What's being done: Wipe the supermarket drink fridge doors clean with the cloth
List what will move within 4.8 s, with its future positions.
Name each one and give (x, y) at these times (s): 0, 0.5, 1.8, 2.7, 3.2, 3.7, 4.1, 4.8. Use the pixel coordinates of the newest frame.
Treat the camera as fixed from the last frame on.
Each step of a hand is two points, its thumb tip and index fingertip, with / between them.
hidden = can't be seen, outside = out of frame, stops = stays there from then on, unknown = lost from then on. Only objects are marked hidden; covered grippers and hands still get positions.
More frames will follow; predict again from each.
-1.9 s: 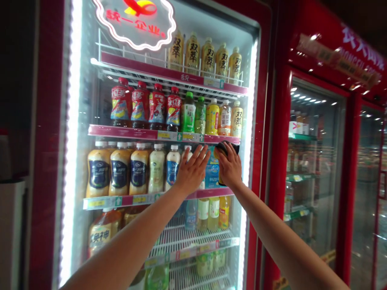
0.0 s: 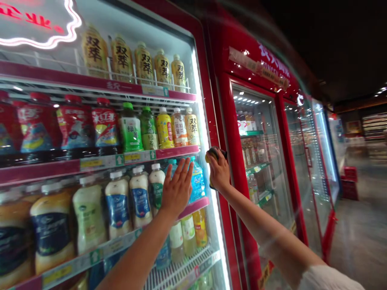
black and yellow cleaning cloth: (215, 161) (217, 157) (205, 135) (192, 150) (169, 156) (145, 153) (138, 149) (131, 153)
left hand: (189, 181)/(194, 162) (194, 177)/(198, 159) (181, 176)/(181, 155) (135, 187)/(127, 163) (110, 190)/(101, 163) (98, 199)/(80, 174) (98, 200)/(76, 172) (92, 200)/(67, 174)
right hand: (211, 162)/(206, 153) (213, 159)/(207, 149) (200, 134)/(194, 126) (182, 155)/(174, 148) (161, 163)/(149, 156) (133, 161)/(125, 150) (129, 149)/(121, 124) (115, 157)/(101, 142)

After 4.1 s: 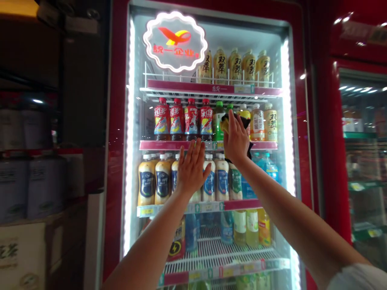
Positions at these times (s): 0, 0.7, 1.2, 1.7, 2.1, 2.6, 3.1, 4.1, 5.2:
black and yellow cleaning cloth: (236, 131) (229, 134) (230, 136) (222, 154) (199, 148) (179, 138) (185, 129) (153, 146) (139, 140)
left hand: (210, 163)/(205, 142) (206, 162)/(201, 141) (205, 164)/(200, 142) (163, 174)/(173, 156) (157, 176)/(165, 160) (156, 181)/(162, 164) (154, 181)/(156, 164) (122, 190)/(131, 176) (122, 192)/(131, 179)
right hand: (228, 131)/(228, 111) (219, 136)/(212, 124) (218, 139)/(212, 128) (212, 160)/(201, 153) (189, 156)/(178, 148) (167, 142)/(158, 131) (172, 129)/(166, 119) (139, 154)/(130, 150) (126, 151)/(111, 150)

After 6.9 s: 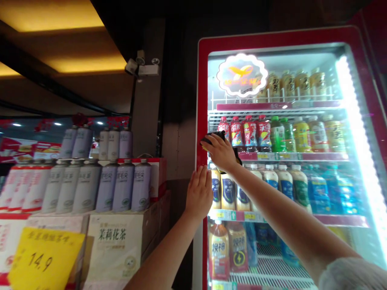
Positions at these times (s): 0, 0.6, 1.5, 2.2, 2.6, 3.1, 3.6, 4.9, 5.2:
black and yellow cleaning cloth: (218, 144) (244, 164) (314, 146) (292, 153) (292, 150) (291, 147) (289, 141) (301, 137) (343, 129)
left hand: (208, 185)/(210, 171) (213, 183)/(215, 166) (263, 168)/(265, 148) (267, 163)/(264, 144) (268, 163)/(264, 144) (268, 163)/(265, 144) (268, 163)/(265, 144) (279, 166)/(283, 146) (289, 164)/(288, 144)
right hand: (209, 149)/(200, 142) (234, 170)/(226, 159) (303, 141)/(298, 129) (278, 158)/(268, 154) (278, 152)/(268, 148) (276, 150)/(268, 146) (275, 145)/(267, 141) (292, 142)/(280, 134) (332, 125)/(324, 117)

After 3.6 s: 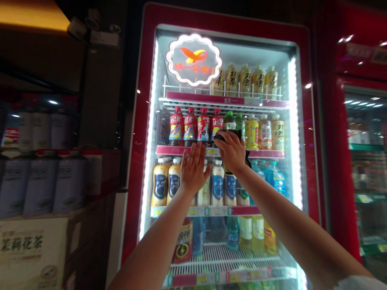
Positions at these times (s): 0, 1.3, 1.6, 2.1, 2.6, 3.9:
black and yellow cleaning cloth: (232, 143) (243, 140) (278, 134) (286, 137) (284, 135) (306, 142)
left hand: (209, 165)/(204, 146) (219, 168)/(222, 148) (231, 166)/(231, 146) (245, 165)/(254, 150) (249, 154)/(256, 137) (276, 159)/(289, 141)
right hand: (219, 147)/(213, 141) (235, 144)/(225, 135) (270, 130)/(266, 121) (276, 135)/(269, 125) (276, 132)/(269, 123) (299, 142)/(293, 130)

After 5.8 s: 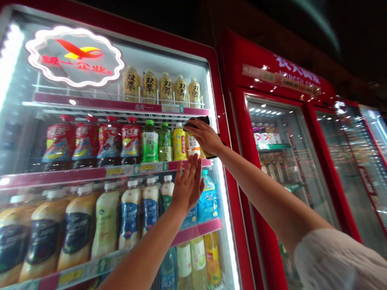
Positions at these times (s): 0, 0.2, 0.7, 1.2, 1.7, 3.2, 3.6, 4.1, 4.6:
black and yellow cleaning cloth: (201, 130) (217, 125) (230, 156) (229, 143) (239, 193) outside (246, 250) (240, 225) (243, 209)
left hand: (203, 177)/(201, 158) (202, 177)/(202, 158) (204, 177)/(203, 158) (204, 177)/(204, 157) (207, 187)/(211, 168) outside outside/(210, 281) (198, 270)/(212, 244) (218, 245)/(225, 222)
right hand: (196, 130)/(186, 124) (209, 124)/(202, 116) (223, 154)/(218, 144) (221, 142)/(216, 133) (231, 198)/(225, 185) outside (244, 253)/(232, 233) (236, 231)/(223, 213) (240, 222)/(227, 214)

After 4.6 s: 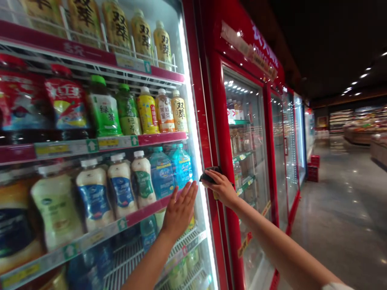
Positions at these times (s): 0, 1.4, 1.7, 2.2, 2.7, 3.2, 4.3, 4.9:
black and yellow cleaning cloth: (212, 176) (243, 176) (243, 176) (241, 167) (234, 137) (227, 101) (230, 117) (233, 91)
left hand: (192, 206)/(199, 188) (228, 183)/(222, 179) (228, 183)/(224, 179) (231, 185)/(224, 179) (221, 181)/(222, 174) (227, 143)/(227, 127) (223, 128)/(221, 113) (224, 110)/(222, 96)
right hand: (210, 186)/(200, 182) (243, 180)/(233, 174) (243, 180)/(233, 172) (241, 166)/(230, 157) (233, 138)/(224, 128) (225, 103)/(215, 96) (230, 117)/(219, 111) (230, 91)/(224, 83)

